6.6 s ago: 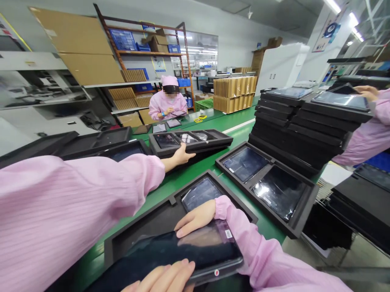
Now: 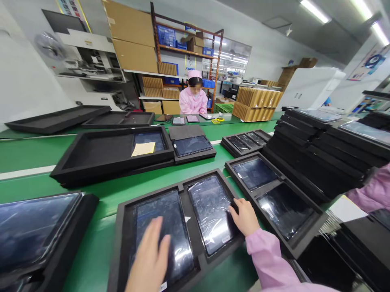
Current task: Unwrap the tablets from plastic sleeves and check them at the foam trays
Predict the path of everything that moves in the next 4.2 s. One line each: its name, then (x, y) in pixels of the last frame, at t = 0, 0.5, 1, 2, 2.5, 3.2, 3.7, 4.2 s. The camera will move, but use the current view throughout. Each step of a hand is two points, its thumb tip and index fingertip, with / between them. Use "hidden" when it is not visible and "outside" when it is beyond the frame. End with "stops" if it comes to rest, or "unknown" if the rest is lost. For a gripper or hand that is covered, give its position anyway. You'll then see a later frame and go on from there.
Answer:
black tablet in clear sleeve: (213, 213) (215, 209) (209, 210) (245, 214) (252, 216) (252, 214) (270, 225) (252, 217)
left hand: (165, 236)/(162, 221) (196, 211)/(194, 214) unknown
right hand: (227, 206)/(226, 202) (229, 210)/(227, 196) (218, 250)/(221, 207) (276, 222)/(267, 206) (303, 218)/(270, 203) (260, 227)/(255, 227) (279, 251)/(273, 226) (291, 216)/(265, 213)

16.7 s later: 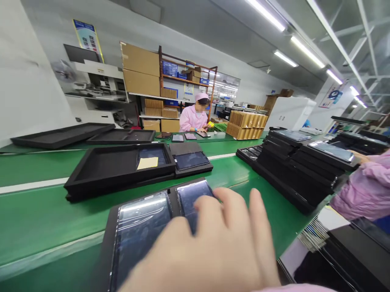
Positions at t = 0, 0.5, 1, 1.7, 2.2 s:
flat black foam tray with two tablets: (168, 227) (170, 215) (171, 229) stops
clear plastic sleeve: (141, 235) (141, 235) (141, 235) (141, 235) (137, 229)

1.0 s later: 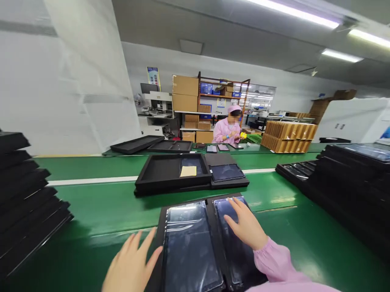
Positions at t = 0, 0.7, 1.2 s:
clear plastic sleeve: (190, 247) (190, 247) (185, 235)
left hand: (153, 242)/(152, 227) (161, 271)/(159, 231) (161, 274)/(169, 239)
right hand: (225, 215)/(224, 199) (200, 208)/(196, 205) outside/(158, 274)

